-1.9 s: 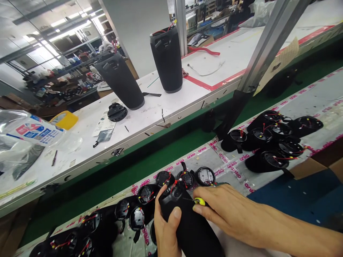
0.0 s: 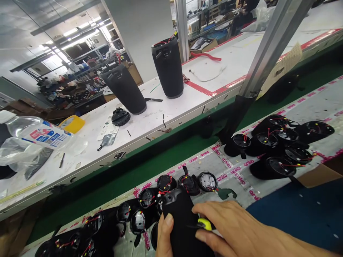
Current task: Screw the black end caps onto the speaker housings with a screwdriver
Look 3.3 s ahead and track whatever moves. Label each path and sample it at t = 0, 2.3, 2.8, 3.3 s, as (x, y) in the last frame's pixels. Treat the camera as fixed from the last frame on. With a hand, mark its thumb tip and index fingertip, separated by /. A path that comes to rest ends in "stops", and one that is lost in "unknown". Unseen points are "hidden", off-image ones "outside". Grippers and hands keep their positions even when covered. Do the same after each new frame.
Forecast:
yellow and black screwdriver: (204, 224) (218, 165) (229, 167) (229, 167)
right hand: (203, 234)/(193, 214) (215, 167)/(215, 162) unknown

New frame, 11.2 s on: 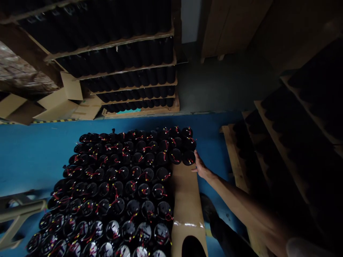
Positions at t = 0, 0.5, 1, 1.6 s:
black cylindrical speaker housing: (193, 248) (193, 248) (194, 209) (194, 175)
right hand: (191, 155)/(192, 153) (190, 141)/(191, 141) (199, 170)/(197, 169) (197, 175)/(197, 175)

